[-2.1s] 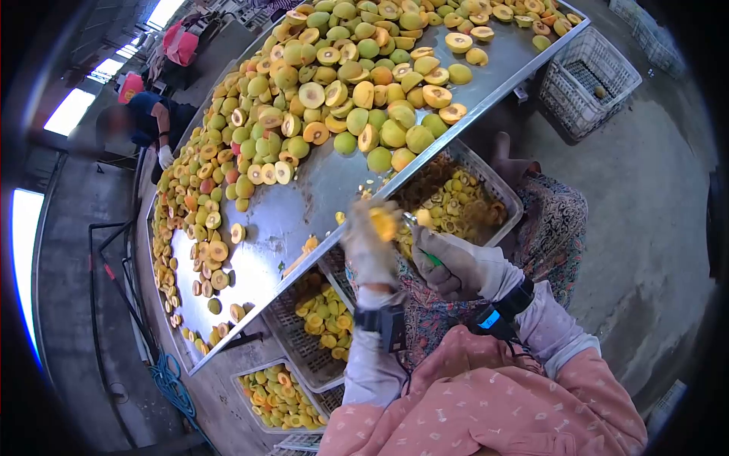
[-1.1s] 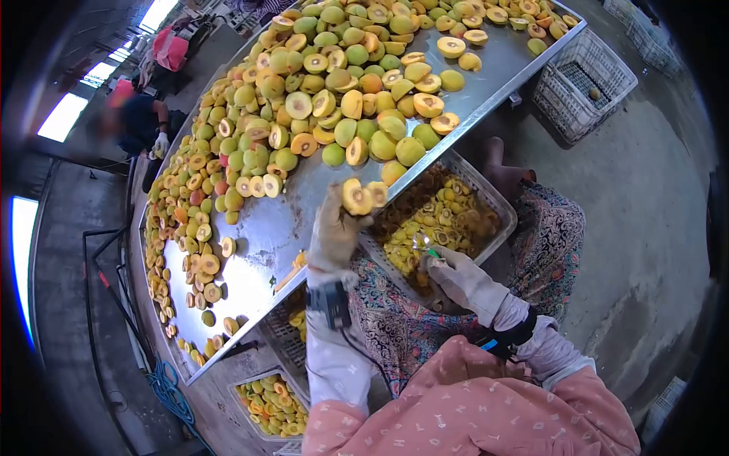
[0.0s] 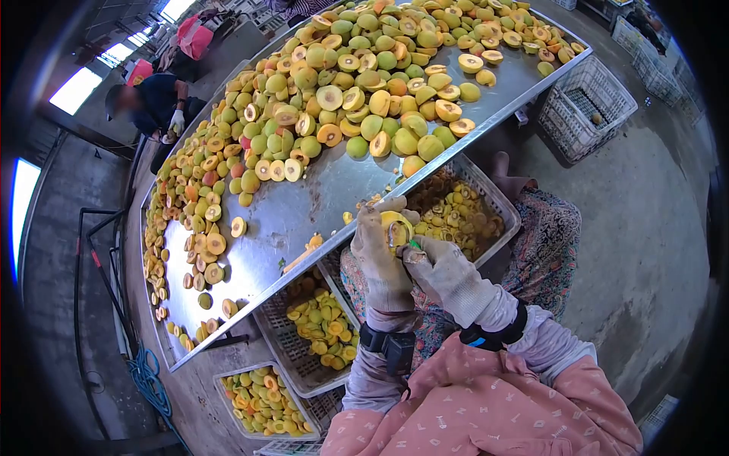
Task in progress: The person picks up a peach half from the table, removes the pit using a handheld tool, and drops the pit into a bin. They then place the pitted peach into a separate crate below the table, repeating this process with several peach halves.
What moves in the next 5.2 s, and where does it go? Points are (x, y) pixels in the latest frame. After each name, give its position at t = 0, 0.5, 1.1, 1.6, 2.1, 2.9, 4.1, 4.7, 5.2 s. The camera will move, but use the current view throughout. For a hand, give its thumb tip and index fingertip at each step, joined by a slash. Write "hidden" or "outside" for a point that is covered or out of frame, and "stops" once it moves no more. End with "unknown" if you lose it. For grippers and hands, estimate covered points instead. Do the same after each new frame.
green-handled pitting tool: (412, 243) (420, 271) (431, 246) (461, 237) (431, 233) (419, 215) (406, 240) (417, 260) (446, 242)
yellow-green peach half: (395, 226) (412, 221) hidden hidden hidden hidden hidden hidden hidden
green peach half: (357, 147) (357, 147) (357, 147) (361, 158) (390, 175) (398, 207) (398, 216) (394, 220) hidden
left hand: (369, 215)/(398, 203) (389, 207)/(419, 207) (291, 239)/(279, 233) (365, 160)/(352, 146) (397, 180)/(383, 158) (379, 191)/(400, 191) (371, 197)/(392, 187) (388, 204)/(415, 205) (363, 166)/(349, 156)
right hand: (405, 250)/(409, 251) (420, 242)/(430, 285) (434, 222)/(435, 260) (466, 221)/(459, 250) (433, 237)/(433, 264) (416, 223)/(422, 222) (400, 242)/(397, 254) (415, 229)/(429, 275) (447, 220)/(449, 254)

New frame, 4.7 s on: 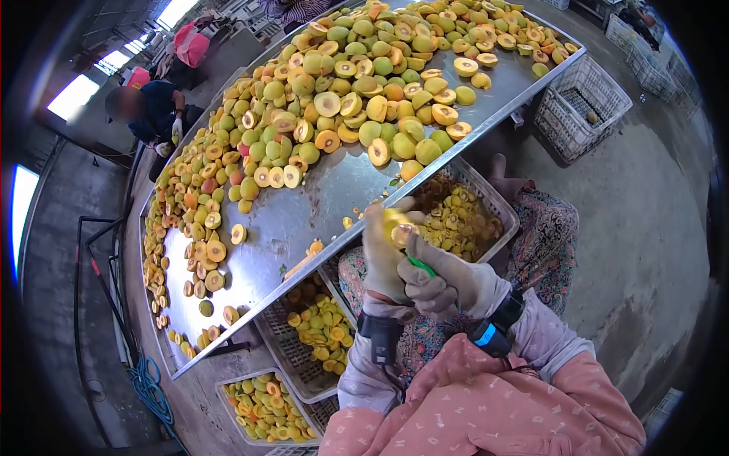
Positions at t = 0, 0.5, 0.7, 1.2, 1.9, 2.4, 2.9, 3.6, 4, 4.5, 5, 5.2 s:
green-handled pitting tool: (418, 262) (446, 245) (465, 238) (429, 218) (413, 237) (408, 250) (417, 280) (422, 265) (413, 257) (444, 233) (416, 218) (436, 222)
yellow peach half: (378, 152) (378, 152) (381, 145) (400, 170) (398, 220) (403, 225) (406, 232) (345, 248) (289, 300) hidden hidden hidden
yellow-green peach half: (370, 133) (370, 133) (370, 133) (370, 133) (370, 133) (370, 133) (370, 133) (370, 133) (370, 133) (348, 128) (400, 203) (406, 220)
left hand: (388, 208)/(415, 209) (362, 171)/(348, 162) (393, 149)/(371, 141) (399, 173)/(396, 170) (375, 208)/(399, 195) (381, 210)/(400, 203) (390, 207)/(410, 204) (330, 238)/(342, 231) (393, 204)/(364, 181) (380, 142)/(366, 124) (383, 192)/(404, 180) (395, 211)/(413, 196)
right hand: (415, 232)/(430, 276) (446, 222)/(449, 256) (467, 218)/(465, 246) (430, 223)/(430, 246) (407, 247)/(406, 249) (406, 247)/(400, 272) (410, 247)/(419, 289) (421, 232)/(429, 275) (409, 230)/(413, 261) (432, 228)/(433, 245) (420, 232)/(418, 238) (421, 233)/(424, 232)

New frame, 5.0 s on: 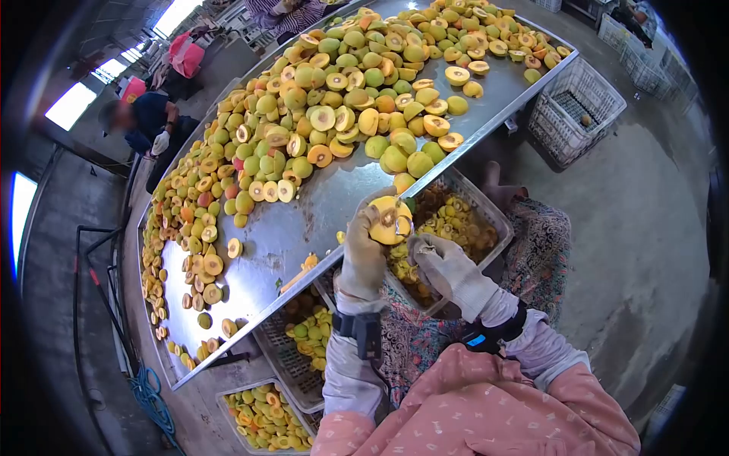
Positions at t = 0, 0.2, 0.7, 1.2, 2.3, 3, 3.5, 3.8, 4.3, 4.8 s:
green-handled pitting tool: (407, 234) (426, 238) (409, 248) (410, 253) (382, 264) (399, 286) (414, 263) (421, 253) (452, 261) (431, 258)
yellow-green peach half: (390, 220) (395, 238) (393, 240) (391, 241) (390, 246) (379, 250) hidden hidden hidden hidden
orange peach half: (320, 156) (320, 156) (320, 156) (320, 156) (320, 156) (320, 156) (320, 156) (323, 152) (339, 198) (373, 248)
left hand: (373, 210)/(393, 197) (384, 230)/(402, 214) (381, 238)/(392, 226) (370, 233)/(388, 223) (363, 226)/(391, 227) (350, 237)/(381, 229) (381, 214)/(354, 192) (325, 155)/(314, 139) (338, 201)/(337, 192) (337, 228)/(370, 226)
right hand: (410, 248)/(410, 253) (411, 249)/(415, 247) (396, 261)/(397, 239) (403, 262)/(418, 253) (394, 259)/(404, 304) (400, 260)/(411, 301) (392, 244)/(400, 272) (423, 239)/(425, 262) (462, 294)/(461, 265) (429, 268)/(441, 259)

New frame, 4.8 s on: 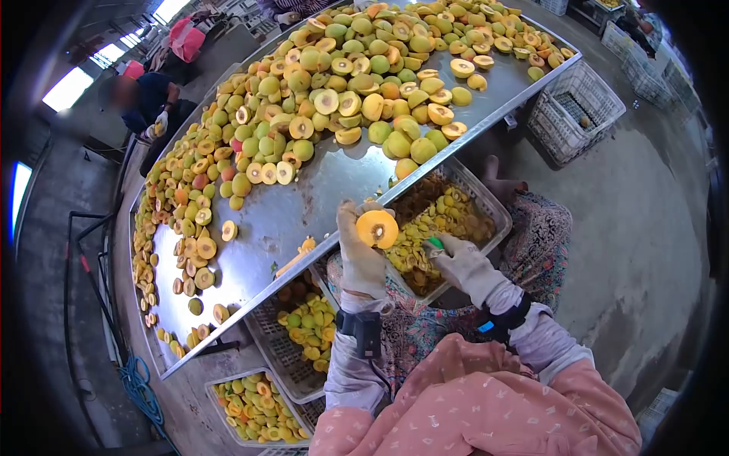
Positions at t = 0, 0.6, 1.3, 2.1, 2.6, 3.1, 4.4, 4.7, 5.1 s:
green-handled pitting tool: (434, 243) (405, 258) (397, 266) (411, 279) (416, 239) (437, 251) (397, 252) (396, 259) (397, 261)
orange peach half: (377, 229) (386, 245) (391, 249) (406, 241) hidden hidden hidden hidden hidden
pale yellow peach half: (284, 172) (284, 172) (284, 172) (284, 172) (284, 172) (292, 166) (389, 234) (394, 237) (398, 233)
left hand: (341, 207)/(375, 207) (345, 224)/(382, 220) (364, 223)/(387, 228) (386, 211)/(409, 221) (291, 276)/(283, 275) (298, 169)/(281, 162) (357, 222)/(384, 199) (372, 212)/(398, 209) (375, 210)/(399, 209)
right hand: (432, 252)/(443, 245) (397, 266)/(404, 265) (393, 278)/(395, 277) (410, 253)/(417, 293) (422, 233)/(422, 262) (435, 255)/(438, 272) (392, 261)/(391, 263) (394, 256)/(386, 283) (399, 253)/(404, 295)

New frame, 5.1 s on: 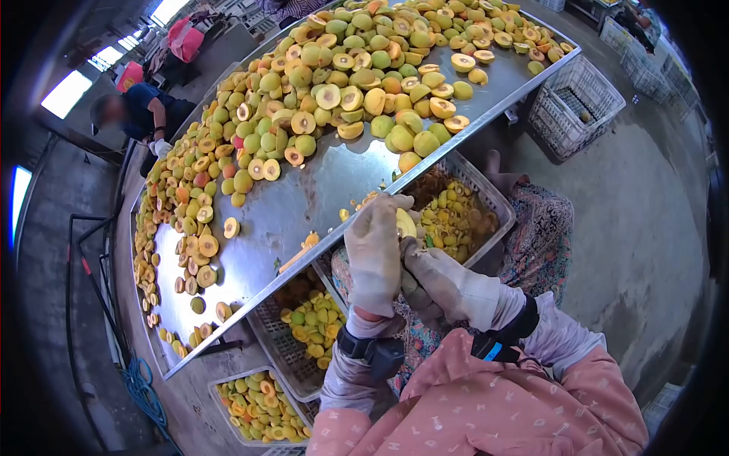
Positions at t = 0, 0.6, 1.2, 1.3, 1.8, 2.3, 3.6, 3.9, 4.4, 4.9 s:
green-handled pitting tool: (404, 251) (412, 268) (401, 250) (405, 232) (435, 243) (441, 249) (416, 257) (408, 258) (422, 282) (415, 259)
green peach half: (305, 145) (305, 145) (305, 145) (305, 145) (305, 145) (327, 149) (406, 244) (411, 243) (416, 243) (290, 295)
left hand: (381, 199)/(404, 199) (377, 204)/(419, 205) (372, 213)/(364, 195) (367, 190)/(349, 173) (312, 156)/(297, 134) (333, 157)/(330, 139) (374, 226)/(406, 211) (385, 224)/(415, 220) (389, 219)/(426, 225) (304, 270)/(282, 260)
right hand: (406, 242)/(412, 285) (415, 236)/(425, 285) (405, 243)/(404, 269) (399, 256)/(399, 255) (427, 243)/(434, 262) (430, 248)/(437, 265) (409, 264)/(414, 268) (412, 258)/(416, 301) (414, 254)/(432, 296) (405, 233)/(423, 273)

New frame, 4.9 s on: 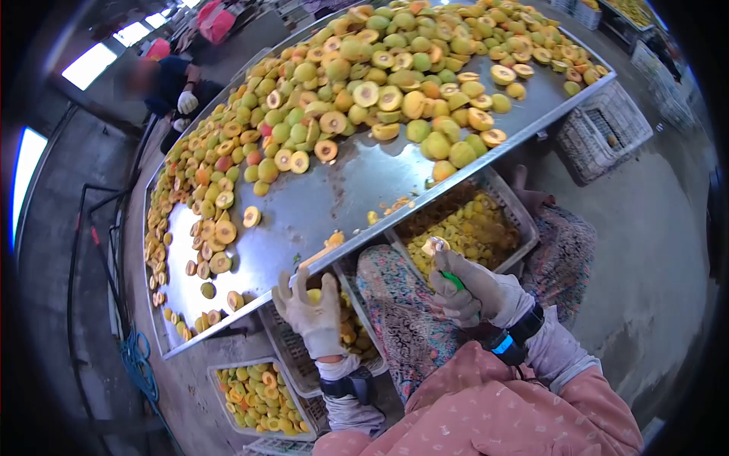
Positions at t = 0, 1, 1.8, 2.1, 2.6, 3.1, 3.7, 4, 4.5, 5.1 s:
green-handled pitting tool: (449, 275) (442, 246) (447, 251) (443, 258) (440, 264) (451, 284) (458, 244) (454, 242) (458, 248) (454, 237)
pale yellow peach half: (298, 162) (379, 174) (433, 232) (435, 238) (441, 242) (447, 243) hidden hidden hidden hidden
orange-red peach half: (326, 150) (326, 150) (326, 150) (326, 150) (326, 150) (326, 150) (326, 150) (326, 150) (365, 166) (441, 222)
left hand: (330, 272)/(308, 260) (383, 175)/(384, 167) (404, 215)/(436, 205) (415, 223)/(438, 213) (420, 226)/(443, 211) (425, 220)/(461, 227) (321, 260)/(318, 254) (309, 210)/(288, 196) (366, 161)/(356, 157) (416, 206)/(440, 198)
right hand: (441, 248)/(455, 290) (434, 254)/(435, 259) (443, 264)/(440, 253) (435, 269)/(429, 275) (443, 266)/(442, 295) (449, 259)/(460, 298) (450, 242)/(456, 258) (449, 246)/(458, 242) (457, 253)/(458, 248) (449, 250)/(440, 243)

